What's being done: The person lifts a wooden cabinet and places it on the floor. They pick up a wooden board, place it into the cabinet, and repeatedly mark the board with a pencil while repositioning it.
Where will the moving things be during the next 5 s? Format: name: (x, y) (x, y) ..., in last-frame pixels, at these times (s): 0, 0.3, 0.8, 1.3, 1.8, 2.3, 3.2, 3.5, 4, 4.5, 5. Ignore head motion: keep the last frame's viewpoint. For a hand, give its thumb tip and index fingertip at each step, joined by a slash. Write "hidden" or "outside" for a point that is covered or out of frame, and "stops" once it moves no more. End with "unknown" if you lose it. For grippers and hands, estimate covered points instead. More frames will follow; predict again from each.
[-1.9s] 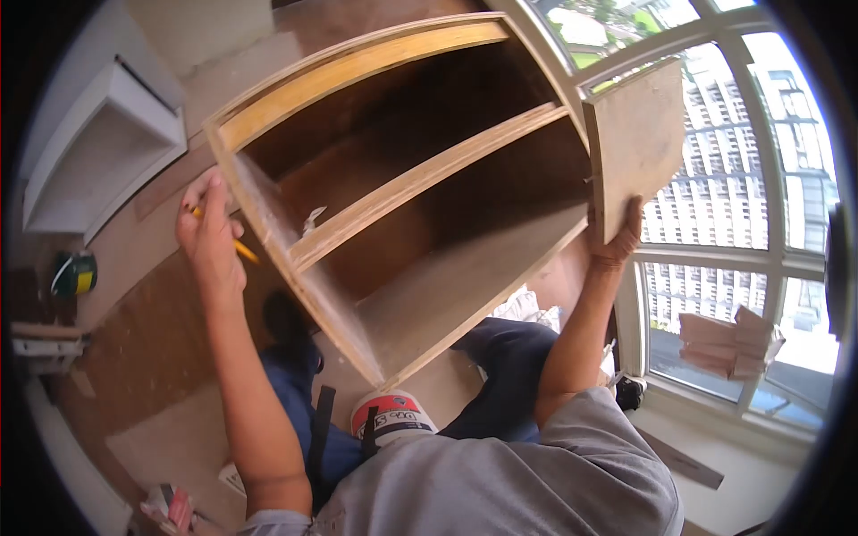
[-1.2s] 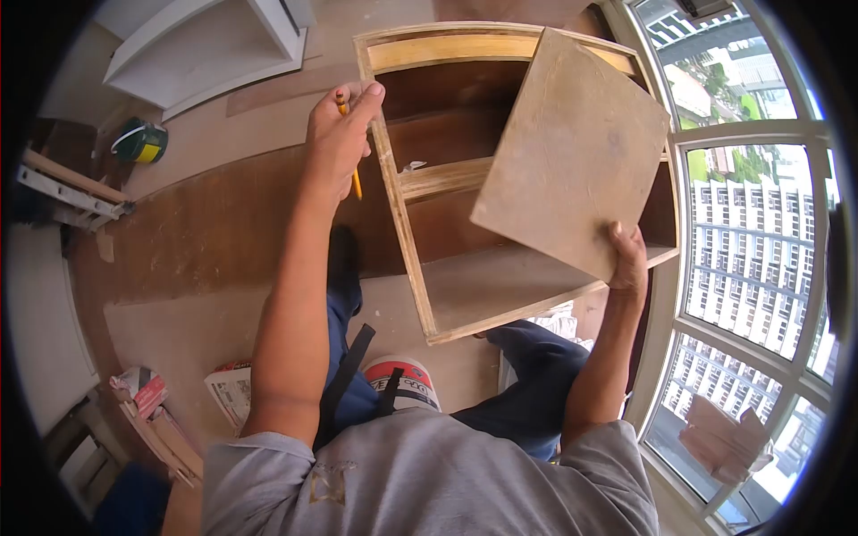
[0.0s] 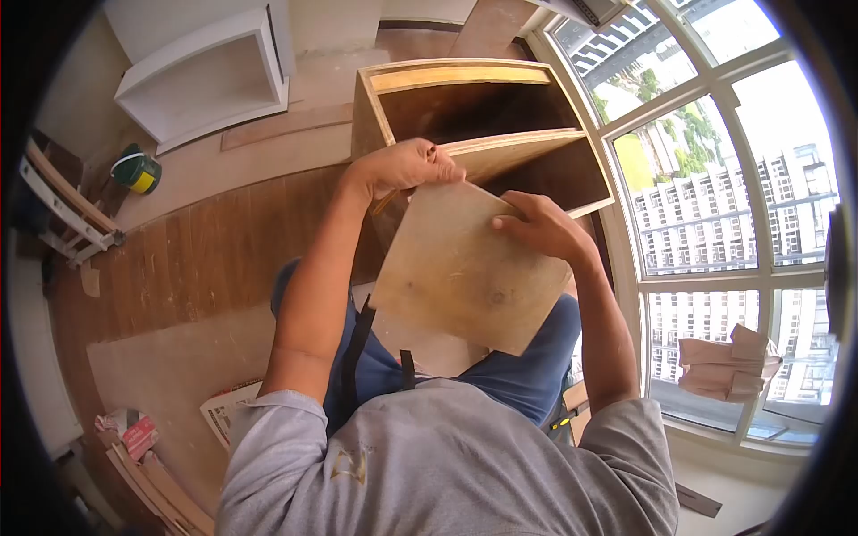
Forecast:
square plywood board: (469, 265) (499, 192) (473, 196) (475, 197) (474, 199) (476, 192) (477, 197) (472, 198) stops
left hand: (458, 179)/(457, 184) (406, 122)/(390, 132) (411, 168)/(399, 153) (412, 168)/(404, 150) (413, 167)/(405, 157) (415, 150)/(409, 153) (414, 154)/(405, 157) (410, 154)/(401, 159) (405, 155)/(396, 158) stops
right hand: (495, 219)/(501, 204) (543, 214)/(534, 204) (510, 217)/(499, 216) (499, 225)/(499, 248) (543, 204)/(541, 207) (544, 195)/(540, 204) (547, 194)/(545, 212) (545, 197)/(543, 214) (543, 199)/(542, 216) (539, 200)/(541, 213) (540, 201)/(537, 210)

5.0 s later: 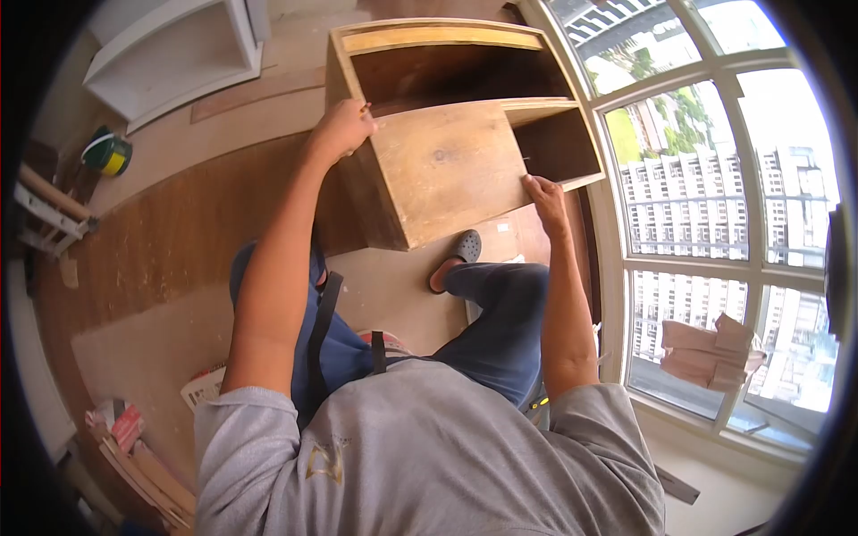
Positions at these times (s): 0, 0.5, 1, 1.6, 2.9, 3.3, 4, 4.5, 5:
left hand: (373, 121)/(362, 123) (386, 134)/(372, 124) (385, 133)/(372, 123) (385, 135)/(368, 119) (387, 140)/(368, 147) (399, 182)/(382, 190) (400, 188)/(382, 200) (402, 190)/(390, 199) (409, 190)/(390, 200)
right hand: (526, 173)/(522, 182) (529, 172)/(522, 180) (526, 174)/(521, 180) (527, 173)/(522, 179) (526, 172)/(519, 177) (524, 171)/(522, 183) (524, 171)/(517, 175) (524, 173)/(518, 179) (598, 215)/(589, 209)

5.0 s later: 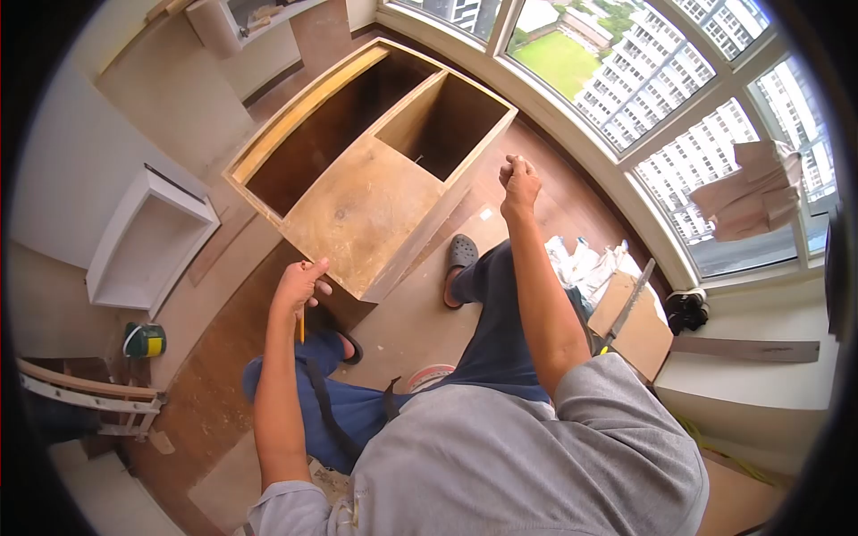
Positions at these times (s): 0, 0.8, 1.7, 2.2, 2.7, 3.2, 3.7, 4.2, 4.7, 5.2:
square plywood board: (362, 214) (359, 214) (355, 215) (360, 214) (362, 213) (365, 209) (357, 211) (293, 100) (243, 172) (325, 180)
yellow pencil: (302, 312) (312, 308) (314, 308) (315, 306) (316, 308) (315, 315) (281, 267) (248, 213) hidden hidden
left hand: (328, 255)/(326, 270) (326, 255)/(328, 269) (327, 255)/(328, 271) (328, 253)/(330, 269) (330, 253)/(330, 268) (324, 255)/(325, 270) (329, 262)/(314, 265) (235, 167)/(245, 162) (179, 201)/(191, 189) (242, 179)/(258, 186)
right hand: (518, 152)/(507, 153) (516, 138)/(507, 135) (507, 133)/(499, 132) (504, 132)/(499, 134) (496, 133)/(492, 133) (442, 145)/(442, 146) (417, 167)/(420, 171) (392, 89)/(377, 87) (352, 85)/(352, 94) (333, 116)/(332, 123)

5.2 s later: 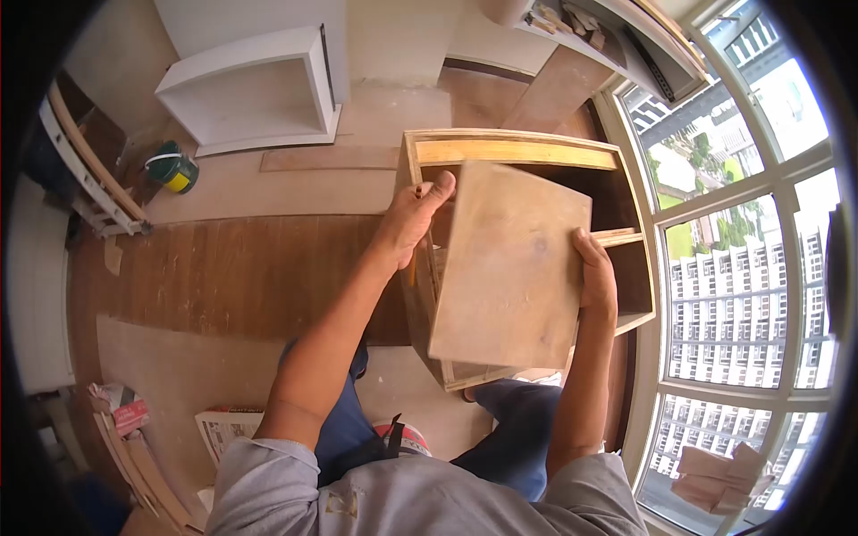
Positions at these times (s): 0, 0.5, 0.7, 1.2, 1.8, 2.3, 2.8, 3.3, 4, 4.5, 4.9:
square plywood board: (512, 264) (488, 178) (481, 180) (480, 179) (480, 181) (489, 180) (493, 184) (491, 181) (492, 183) (506, 177) (540, 214)
yellow pencil: hidden hidden hidden hidden hidden hidden hidden hidden hidden (415, 236) (428, 256)
left hand: (448, 186)/(447, 200) (420, 185)/(407, 177) (426, 193)/(415, 191) (431, 198)/(416, 198) (428, 190)/(408, 189) (427, 187)/(412, 197) (429, 190)/(410, 199) (431, 189)/(411, 199) (430, 189)/(411, 198) (442, 192)/(439, 183) (519, 275)/(509, 248)
right hand: (579, 226)/(564, 221) (536, 215)/(529, 208) (531, 211)/(526, 205) (528, 206)/(522, 202) (565, 213)/(569, 208) (558, 211)/(562, 211) (557, 213)/(562, 216) (556, 212)/(563, 210) (554, 211)/(564, 208) (579, 203)/(579, 192) (605, 235)/(590, 220)

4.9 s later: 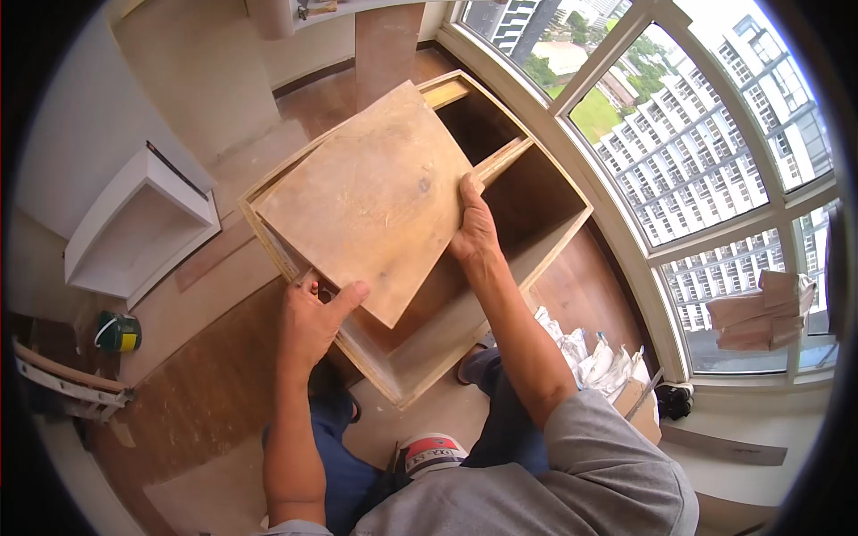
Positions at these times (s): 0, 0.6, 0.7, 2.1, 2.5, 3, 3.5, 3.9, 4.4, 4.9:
square plywood board: (373, 201) (464, 238) (435, 255) (441, 223) (481, 195) (454, 248) (420, 283) (410, 287) (420, 285) (418, 289)
yellow pencil: (281, 317) (308, 340) (318, 341) (397, 300) (263, 305) (269, 317) (279, 324) (280, 327) hidden hidden
left hand: (366, 285)/(351, 261) (320, 255)/(344, 258) (341, 259)/(360, 260) (409, 238)/(407, 234) (226, 249)/(236, 247) (250, 254)/(262, 253) (291, 259)/(294, 259) (305, 268)/(305, 272) (341, 284)/(329, 280) (340, 288)/(322, 290)
right hand: (469, 170)/(447, 165) (513, 172)/(482, 175) (490, 177)/(461, 183) (503, 186)/(489, 199) (533, 180)/(526, 181) (494, 199)/(485, 209) (457, 221)/(463, 237) (449, 224)/(451, 233) (459, 219)/(465, 224) (493, 258)/(496, 255)

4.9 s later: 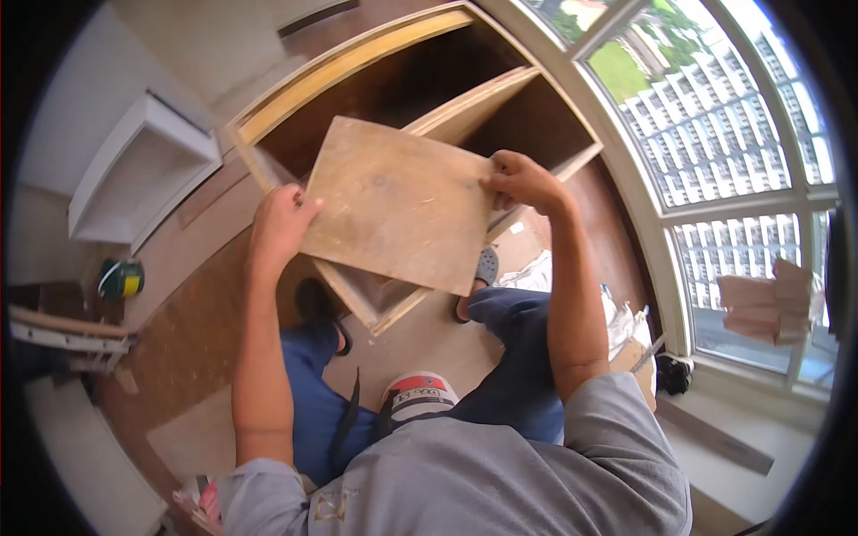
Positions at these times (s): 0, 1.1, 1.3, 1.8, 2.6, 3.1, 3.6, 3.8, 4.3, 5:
square plywood board: (398, 204) (395, 233) (400, 233) (397, 241) (398, 242) (404, 238) (408, 240) (402, 232) stops
left hand: (316, 201)/(300, 204) (349, 295)/(334, 303) (352, 301)/(336, 304) (381, 335)/(359, 313) (382, 332)/(367, 317) (380, 332)/(366, 315) (371, 326)/(347, 307) (371, 312)/(358, 302) (377, 325)/(355, 320) (371, 321)/(358, 329)
right hand: (483, 177)/(488, 175) (433, 130)/(441, 125) (444, 131)/(447, 124) (482, 200)/(480, 190) (486, 198)/(484, 188) (499, 209)/(490, 193) (511, 204)/(502, 198) (502, 206)/(498, 203) stops

